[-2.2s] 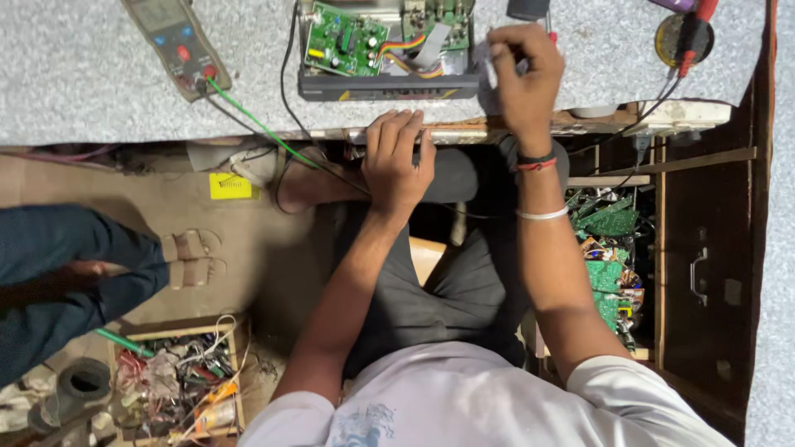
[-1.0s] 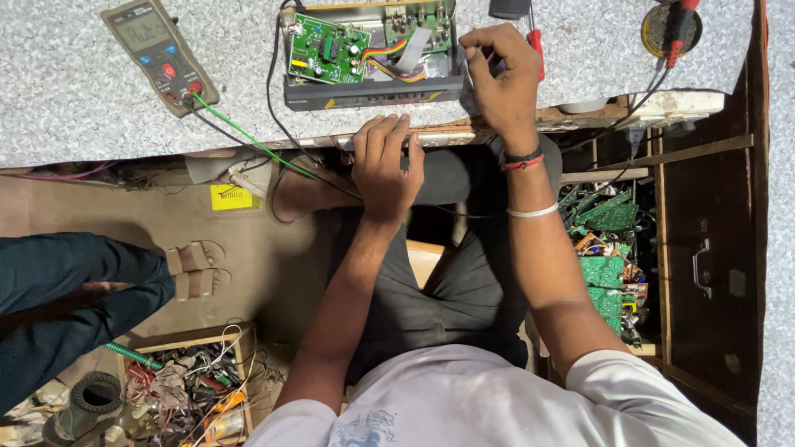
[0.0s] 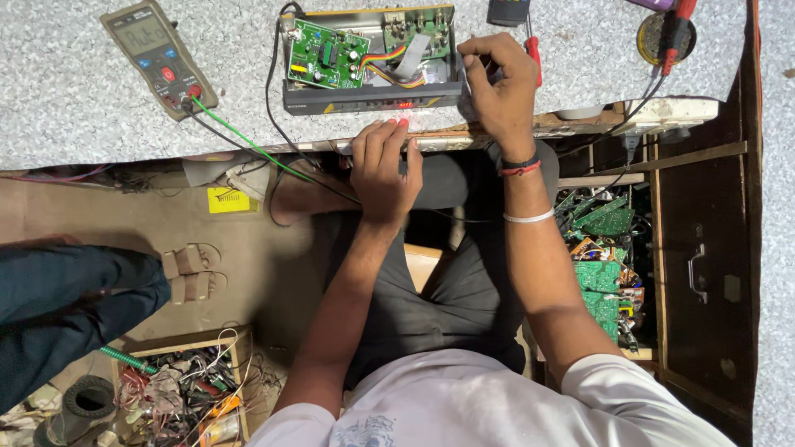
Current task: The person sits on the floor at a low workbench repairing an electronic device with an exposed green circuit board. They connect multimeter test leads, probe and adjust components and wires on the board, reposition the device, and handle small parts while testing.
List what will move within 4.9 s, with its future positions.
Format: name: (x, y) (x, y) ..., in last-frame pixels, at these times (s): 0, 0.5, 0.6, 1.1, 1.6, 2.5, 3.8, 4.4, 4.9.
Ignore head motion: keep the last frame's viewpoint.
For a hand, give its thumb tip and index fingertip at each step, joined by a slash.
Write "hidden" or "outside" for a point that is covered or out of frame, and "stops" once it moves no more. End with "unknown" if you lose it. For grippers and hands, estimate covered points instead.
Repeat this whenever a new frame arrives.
open set-top box: (370, 62) (370, 62) (370, 62) (370, 62) (370, 62) (384, 37) stops
left hand: (412, 142)/(403, 125) (414, 134)/(406, 115) (412, 137)/(404, 118) (414, 120)/(407, 102) (410, 82)/(404, 64) (420, 101)/(413, 85) stops
right hand: (470, 58)/(467, 50) (471, 49)/(468, 41) (466, 45)/(464, 34) (424, 33)/(423, 23) outside (423, 79)/(427, 52) (429, 86)/(426, 59) (427, 82)/(426, 56) (418, 83)/(424, 57)

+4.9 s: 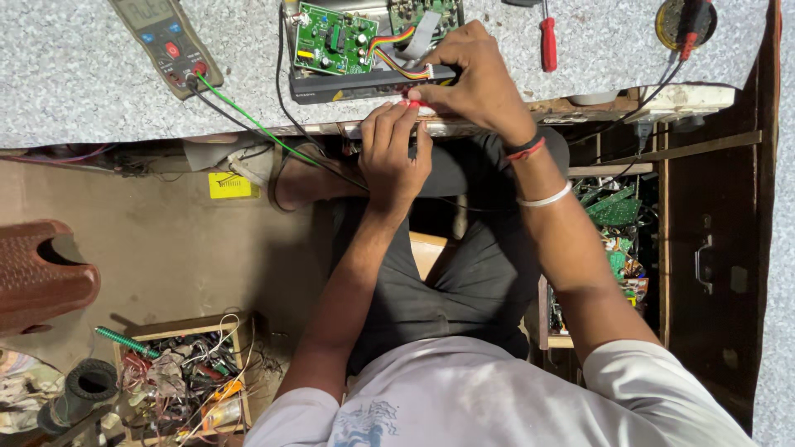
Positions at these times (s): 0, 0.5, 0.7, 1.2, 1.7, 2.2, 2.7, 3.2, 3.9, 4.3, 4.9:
open set-top box: (378, 46) (376, 50) (375, 51) (369, 53) (346, 56) (340, 49) (341, 68) (342, 52) (335, 58) (332, 72) (325, 72)
right hand: (415, 99)/(424, 67) (416, 102)/(427, 71) (415, 103)/(427, 73) (409, 104)/(422, 75) (393, 110)/(399, 75) (385, 100)/(393, 68) (387, 125)/(393, 92) (394, 102)/(395, 73) (379, 104)/(388, 75) (373, 117)/(386, 91) (363, 116)/(381, 95)

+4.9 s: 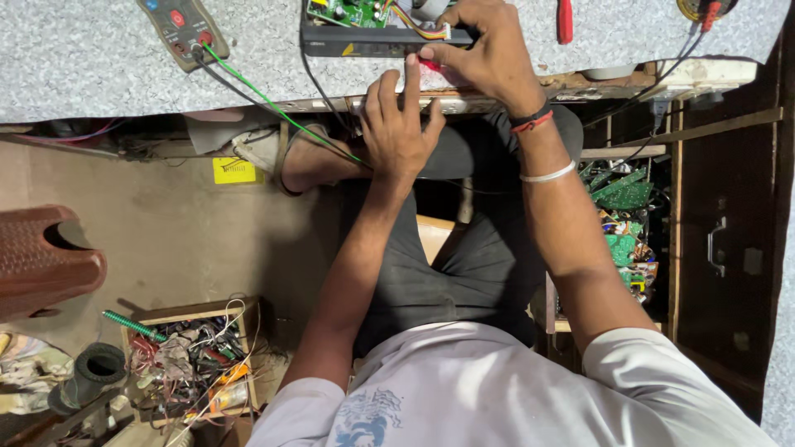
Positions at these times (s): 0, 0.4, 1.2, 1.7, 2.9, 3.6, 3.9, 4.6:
open set-top box: (391, 11) outside outside outside (392, 1) outside outside outside
left hand: (437, 101)/(410, 62) (436, 95)/(410, 67) (430, 79)/(406, 52) (439, 80)/(415, 50) (433, 81)/(409, 52) (436, 76)/(413, 47) (437, 75)/(415, 47) (442, 71)/(420, 42)
right hand: (429, 53)/(446, 32) (417, 58)/(443, 14) (409, 39)/(440, 2) (431, 43)/(454, 12) (432, 40)/(453, 10) (435, 39)/(451, 5) (469, 3)/outside outside

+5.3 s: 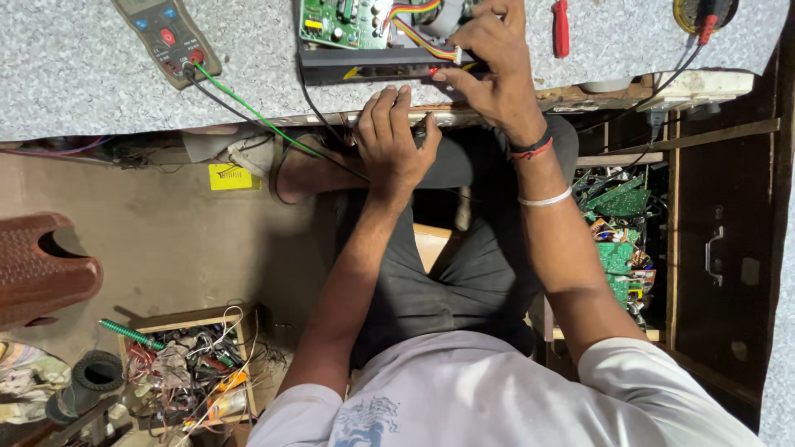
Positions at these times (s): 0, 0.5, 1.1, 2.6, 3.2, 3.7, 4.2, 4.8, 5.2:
open set-top box: (389, 27) (386, 36) (383, 47) (383, 34) (390, 32) (386, 27) (387, 39) (395, 27) (393, 7)
left hand: (428, 114)/(404, 87) (430, 114)/(405, 88) (427, 123)/(403, 99) (426, 118)/(418, 86) (430, 115)/(420, 86) (427, 114)/(418, 83) (428, 122)/(419, 91) (434, 117)/(399, 85) (447, 105)/(385, 72)
right hand: (435, 80)/(454, 48) (431, 87)/(443, 48) (437, 96)/(438, 60) (425, 89)/(446, 60) (439, 91)/(452, 57) (439, 86)/(452, 55) (438, 92)/(454, 64) (445, 86)/(458, 56) (447, 72)/(459, 39)

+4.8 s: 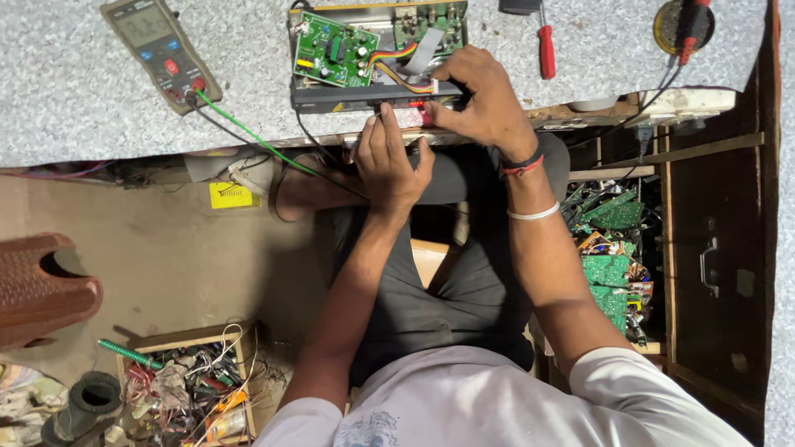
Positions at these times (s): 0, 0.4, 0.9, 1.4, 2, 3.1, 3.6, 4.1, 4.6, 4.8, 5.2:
open set-top box: (380, 58) (377, 39) (387, 42) (402, 44) (415, 50) (414, 61) stops
black power plug: (643, 134) (643, 134) (643, 134) (643, 134) (643, 134) (663, 136) (623, 188) hidden hidden hidden hidden
red-handled screwdriver: (547, 47) (547, 47) (547, 47) (547, 47) (547, 47) (547, 47) (547, 47) (547, 47) (607, 21) (618, 41) (618, 41)
left hand: (421, 138)/(387, 110) (433, 127)/(373, 99) (436, 126)/(388, 95) (447, 123)/(400, 94) (455, 125)/(409, 100) (445, 137)/(415, 112) (450, 132)/(421, 107) (450, 127)/(419, 98) (443, 132)/(413, 103) (436, 133)/(404, 105) (400, 148)/(351, 119)
right hand: (430, 110)/(440, 82) (430, 98)/(441, 67) (438, 98)/(448, 69) (451, 99)/(462, 69) (462, 102)/(470, 73) (668, 140)/(673, 139) (619, 180)/(619, 186) (604, 100)/(605, 97) (524, 45)/(525, 47) (523, 52)/(523, 54) (583, 233)/(577, 231)

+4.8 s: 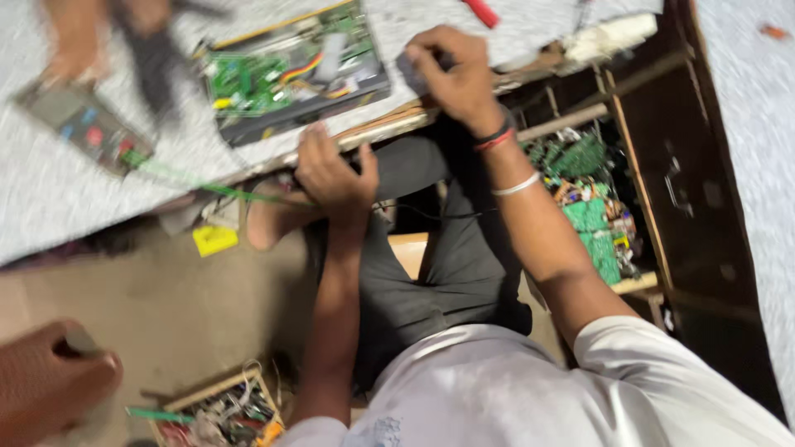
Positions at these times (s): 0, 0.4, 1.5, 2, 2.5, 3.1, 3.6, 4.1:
green circuit board with metal connectors: hidden hidden hidden (538, 179) (600, 174) (592, 168) (561, 167) (458, 164)
left hand: (362, 144)/(318, 127) (328, 168)/(271, 153) (296, 158)/(237, 140) (298, 155)/(240, 139) (295, 155)/(238, 140) (302, 152)/(246, 136) (335, 164)/(274, 146) (440, 223)/(375, 160)
right hand: (411, 50)/(413, 51) (530, 201)/(526, 200) (511, 187)/(527, 182) (546, 185)/(546, 181) (619, 190)/(632, 175) (597, 185)/(600, 177) (547, 193)/(534, 178) (469, 184)/(456, 186)

